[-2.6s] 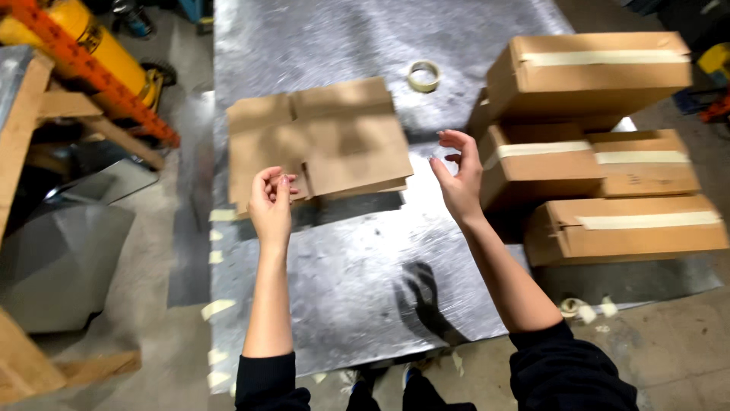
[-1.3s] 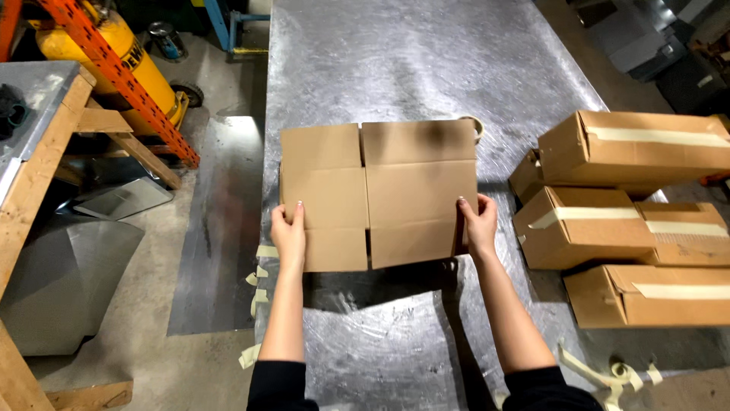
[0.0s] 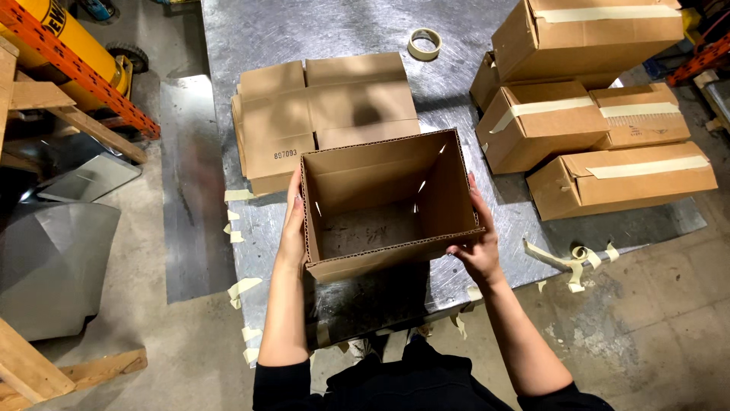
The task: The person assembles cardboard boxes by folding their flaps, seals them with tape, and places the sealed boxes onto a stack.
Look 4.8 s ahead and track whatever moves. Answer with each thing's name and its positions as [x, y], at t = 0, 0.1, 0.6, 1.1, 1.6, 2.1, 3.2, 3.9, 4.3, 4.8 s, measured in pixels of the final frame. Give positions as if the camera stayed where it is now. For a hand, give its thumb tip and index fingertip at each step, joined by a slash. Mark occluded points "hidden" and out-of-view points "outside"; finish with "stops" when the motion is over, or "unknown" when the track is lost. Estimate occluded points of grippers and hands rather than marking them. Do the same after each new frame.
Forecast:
brown cardboard box: [388, 203] [390, 202] [371, 203] [368, 206] [360, 203] [364, 208] [361, 210] [362, 216] [363, 216] [361, 229]
curled strip of masking tape: [555, 258] [555, 258] [555, 258] [555, 258] [555, 258] [555, 258] [555, 258] [547, 256] [518, 232] [365, 172]
left hand: [299, 195]/[298, 165] [301, 195]/[300, 165] [303, 157]/[298, 148] [288, 130]/[284, 119] [302, 188]/[284, 165] [347, 157]/[344, 132] [363, 210]/[359, 182] [359, 210]/[359, 198] [363, 208]/[366, 194] [339, 196]/[345, 180]
right hand: [444, 250]/[470, 190] [449, 246]/[466, 194] [454, 222]/[456, 192] [446, 238]/[409, 219] [415, 228]/[437, 177] [407, 220]/[435, 164] [544, 282]/[551, 272] [584, 251]/[584, 251] [548, 233]/[556, 226] [381, 174]/[389, 170]

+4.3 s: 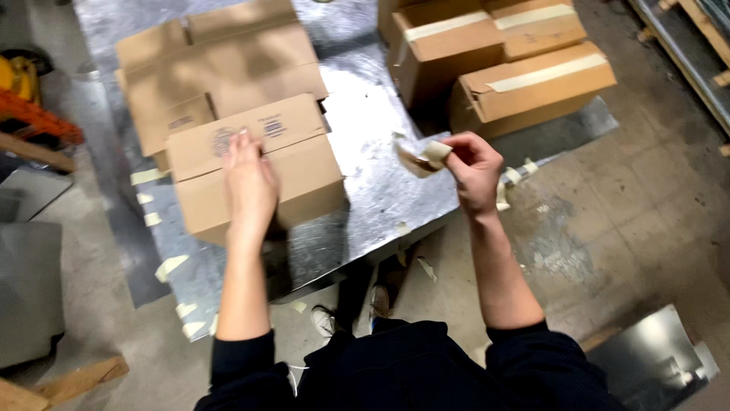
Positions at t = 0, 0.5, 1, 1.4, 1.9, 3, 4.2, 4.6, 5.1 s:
brown cardboard box: [257, 169] [248, 179] [248, 179] [248, 179] [248, 179] [253, 169] [261, 168] [260, 170] [272, 173]
curled strip of masking tape: [420, 158] [254, 124] [247, 135] [256, 147] [253, 156] [264, 155] [263, 154] [269, 156] [295, 216]
left hand: [261, 162]/[262, 147] [209, 148]/[220, 131] [211, 149]/[199, 128] [215, 168]/[223, 166] [212, 170]/[213, 171] [248, 186]/[230, 168] [184, 169]/[196, 190] [175, 178]/[194, 197] [182, 216]/[207, 209]
right hand: [437, 149]/[441, 140] [261, 120]/[268, 114] [267, 123]/[277, 124] [277, 132]/[285, 113] [284, 148]/[273, 123] [313, 130]/[332, 108] [305, 130]/[326, 142] [333, 120]/[334, 135] [358, 168]/[351, 155]

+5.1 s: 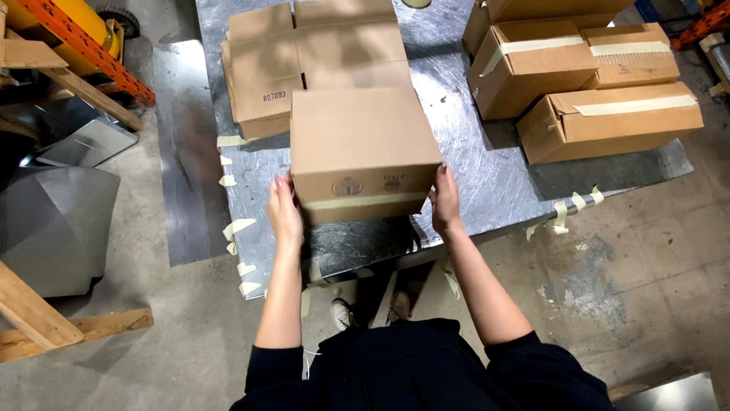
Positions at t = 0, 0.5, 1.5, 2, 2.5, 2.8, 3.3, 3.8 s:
left hand: [275, 179]/[292, 178] [341, 226]/[297, 182] [292, 145]/[287, 143] [291, 179]/[298, 182] [315, 197]/[334, 189] [319, 192]/[329, 183] [364, 126]/[362, 97] [377, 170]/[376, 149]
right hand: [441, 164]/[431, 152] [405, 214]/[430, 167] [428, 128]/[426, 129] [407, 188]/[439, 138] [421, 188]/[440, 146] [412, 182]/[415, 165] [398, 179]/[430, 138] [391, 171]/[395, 144]

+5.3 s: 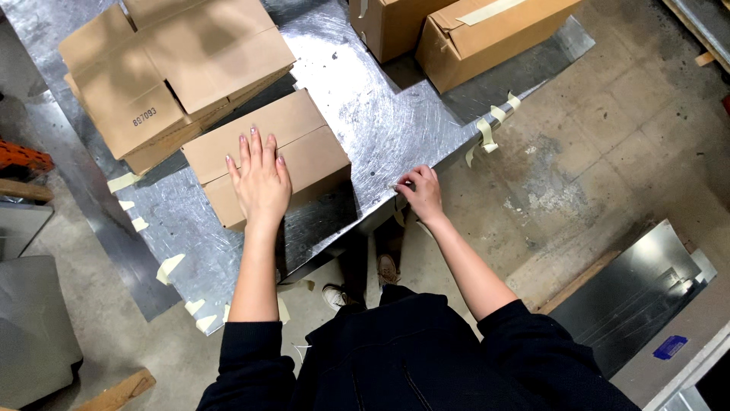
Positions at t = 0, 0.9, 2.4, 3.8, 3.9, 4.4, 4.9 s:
strip of masking tape: [399, 205] [270, 186] [260, 150] [255, 154] [256, 154] [253, 156] [259, 155]
left hand: [280, 159]/[272, 138] [272, 169]/[277, 170] [240, 162]/[223, 173] [219, 163]/[189, 156] [215, 164]/[187, 157] [181, 170]/[189, 157] [206, 162]/[198, 168]
right hand: [397, 187]/[400, 184] [282, 125]/[297, 108] [300, 123]/[319, 111] [294, 138]/[322, 92] [300, 134]/[321, 97] [316, 117]/[315, 109] [289, 134]/[313, 116]

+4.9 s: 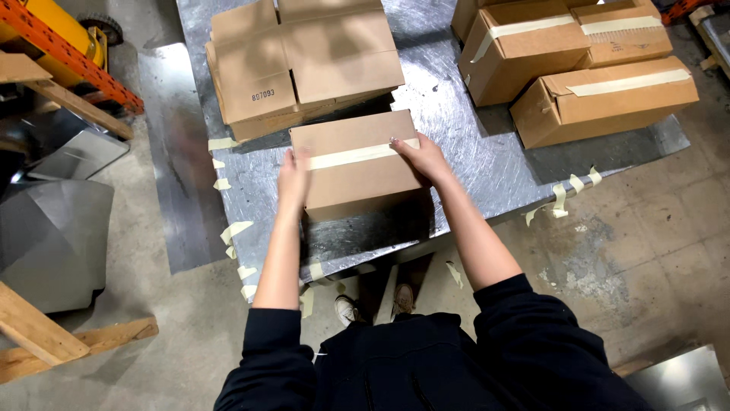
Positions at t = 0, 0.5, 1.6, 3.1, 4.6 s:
brown cardboard box: [359, 163] [357, 159] [482, 89] outside outside
strip of masking tape: [357, 154] [358, 149] [485, 88] outside outside
left hand: [305, 146]/[291, 149] [295, 155]/[293, 148] [405, 120]/[384, 92] outside [513, 47]/[515, 28]
right hand: [387, 143]/[407, 134] [413, 131]/[412, 133] [519, 152]/[559, 115] outside [625, 45]/[655, 29]

